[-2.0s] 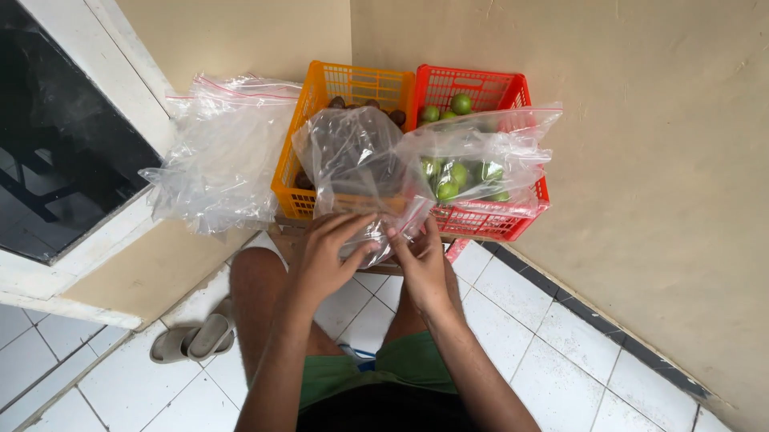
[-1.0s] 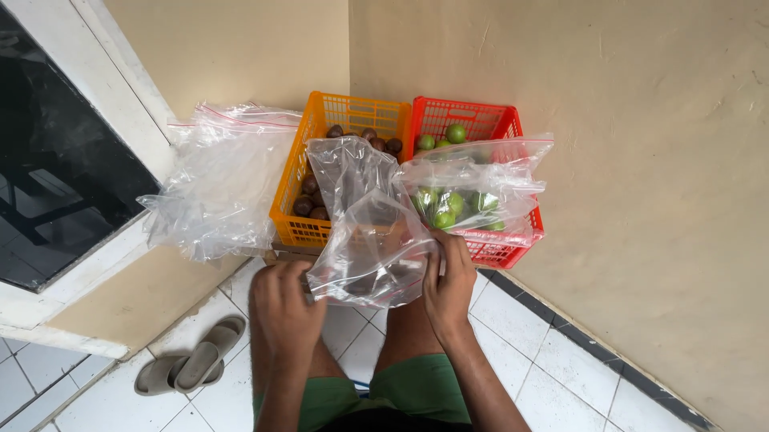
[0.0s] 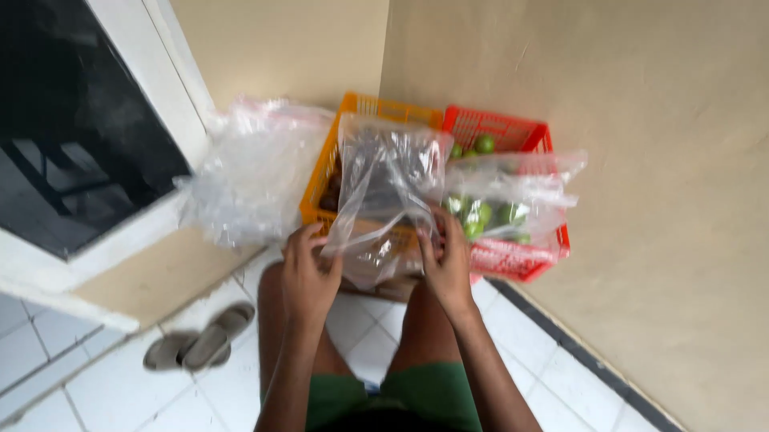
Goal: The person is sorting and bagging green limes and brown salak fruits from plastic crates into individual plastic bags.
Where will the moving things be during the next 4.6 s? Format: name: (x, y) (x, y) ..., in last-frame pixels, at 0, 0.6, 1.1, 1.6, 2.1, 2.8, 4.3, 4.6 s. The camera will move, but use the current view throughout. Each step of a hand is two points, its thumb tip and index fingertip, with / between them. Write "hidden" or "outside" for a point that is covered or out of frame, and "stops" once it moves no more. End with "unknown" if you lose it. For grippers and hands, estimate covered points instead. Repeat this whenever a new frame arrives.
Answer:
clear plastic zip bag: (384, 198) (372, 215) (359, 221) (365, 238) (339, 256) (376, 245) (362, 217) (364, 208)
left hand: (335, 253)/(318, 228) (313, 249)/(319, 250) (259, 248)/(260, 235) (307, 247)/(316, 253) (265, 245)/(277, 266) (306, 253)/(305, 248) (273, 230)/(282, 213) (307, 245)/(297, 228)
right hand: (417, 232)/(430, 209) (456, 251)/(456, 246) (392, 286)/(408, 263) (419, 303)/(418, 277) (394, 308)/(387, 315) (424, 333)/(431, 290) (436, 238)/(425, 236) (408, 242)/(412, 217)

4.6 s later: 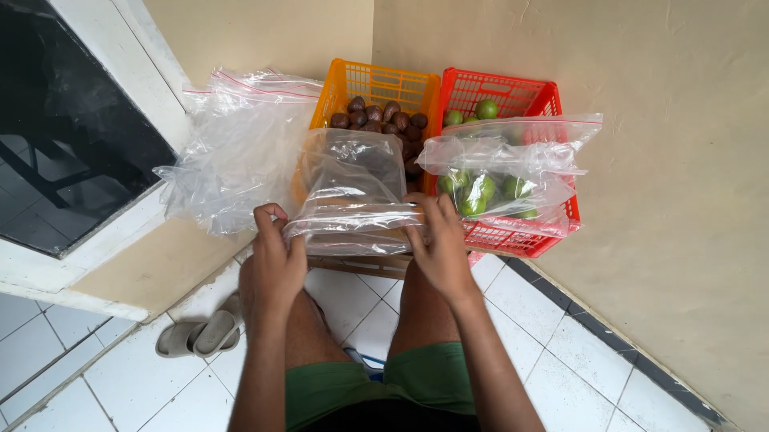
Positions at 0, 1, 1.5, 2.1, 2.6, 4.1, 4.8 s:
clear plastic zip bag: (354, 196) (355, 248) (350, 231) (355, 235) (375, 278) (354, 225) (360, 213)
left hand: (296, 238)/(284, 220) (294, 263)/(302, 259) (258, 247)/(264, 237) (292, 255)/(298, 247) (314, 190)/(309, 178) (275, 232)/(282, 228) (272, 228)/(280, 229)
right hand: (404, 229)/(406, 203) (429, 257)/(420, 254) (427, 251)/(417, 248) (403, 257)/(400, 229) (413, 248)/(400, 222) (426, 208)/(413, 232) (454, 196)/(443, 209)

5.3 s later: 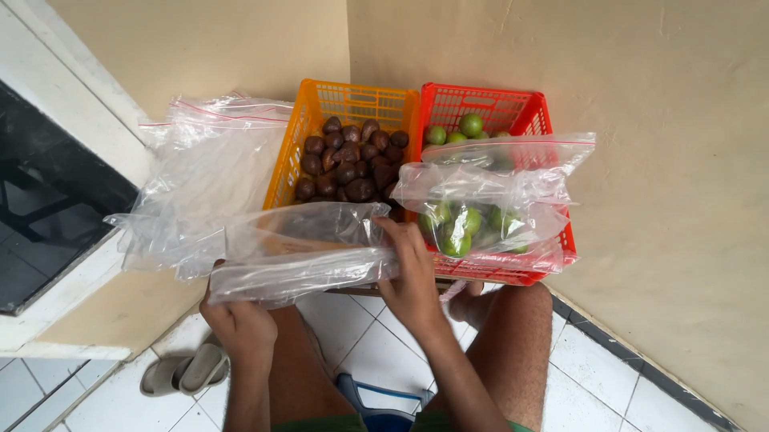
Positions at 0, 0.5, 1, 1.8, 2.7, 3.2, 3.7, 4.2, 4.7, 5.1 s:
clear plastic zip bag: (306, 252) (348, 241) (357, 235) (350, 234) (347, 209) (311, 197) (325, 190) (334, 190) (332, 194) (343, 195)
left hand: (229, 283)/(254, 279) (272, 261)/(275, 300) (294, 302)/(262, 283) (295, 267)/(276, 252) (292, 171)/(307, 199) (271, 165)/(256, 167) (293, 176)/(301, 174) (291, 201)/(308, 174) (308, 197)/(312, 182) (312, 202)/(318, 185)
right hand: (388, 271)/(376, 220) (425, 230)/(443, 233) (423, 221)/(454, 220) (426, 224)/(445, 225) (378, 237)/(392, 203) (367, 207)/(349, 206) (332, 197)/(328, 197) (367, 203)/(361, 192) (328, 209)/(323, 204) (414, 131)/(392, 116)

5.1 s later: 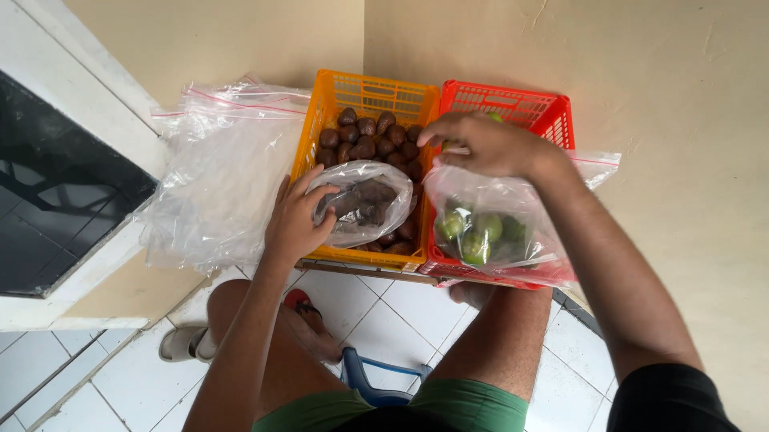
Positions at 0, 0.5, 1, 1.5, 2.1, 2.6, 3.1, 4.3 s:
green lime: (494, 119) (488, 125) (489, 125) (490, 95) (487, 91) (406, 139) (331, 197) (324, 207)
left hand: (330, 209)/(337, 192) (332, 213)/(341, 199) (333, 213)/(341, 201) (325, 206)/(338, 190) (321, 205)/(336, 190) (316, 205)/(335, 187) (311, 201)/(328, 179) (306, 205)/(326, 172)
right hand: (440, 158)/(418, 138) (488, 140)/(480, 126) (484, 141)/(481, 115) (487, 104)/(494, 95) (485, 103)/(484, 85) (401, 162)/(403, 115) (328, 210)/(333, 183) (332, 223)/(320, 194)

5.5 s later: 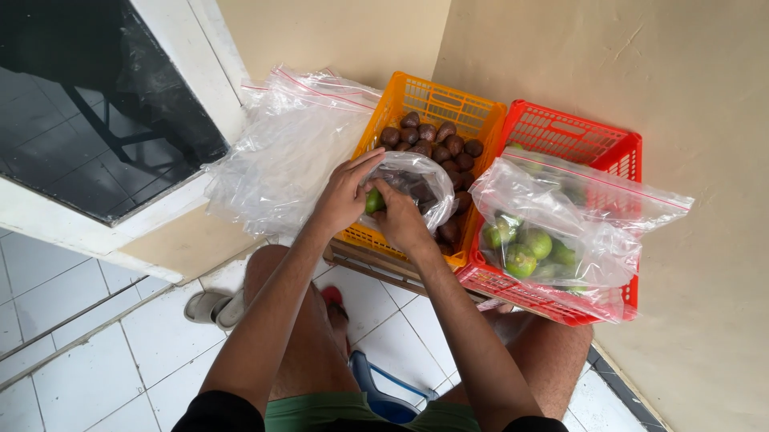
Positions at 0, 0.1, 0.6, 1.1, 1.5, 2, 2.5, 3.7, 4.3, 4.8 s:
right hand: (374, 217)/(365, 188) (375, 216)/(366, 187) (376, 215)/(367, 185) (376, 212)/(373, 184) (377, 213)/(373, 190) (376, 209)/(372, 190) (380, 205)/(373, 192) (382, 204)/(376, 193) (516, 187)/(502, 160) (560, 160)/(557, 167)

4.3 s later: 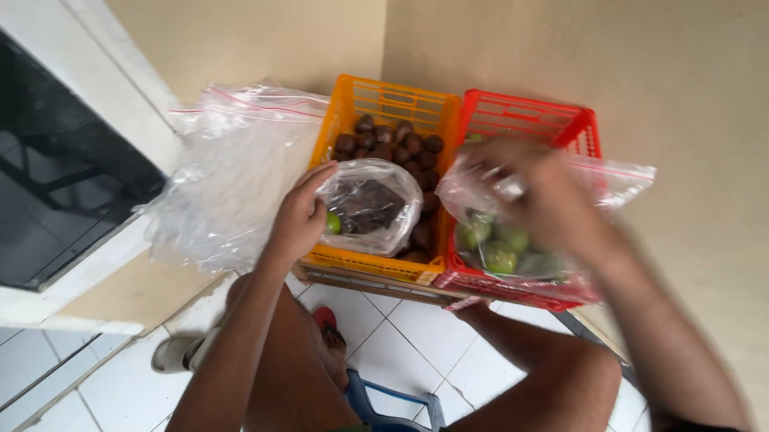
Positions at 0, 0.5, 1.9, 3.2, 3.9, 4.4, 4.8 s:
green lime: hidden hidden (345, 208) (350, 218) (353, 219) (353, 221) (349, 225)
right hand: (484, 186)/(464, 158) (522, 146)/(519, 152) (334, 218)/(343, 190) (359, 227)/(346, 205) (370, 221)/(361, 211) (369, 216)/(363, 214) (365, 219)/(361, 219)

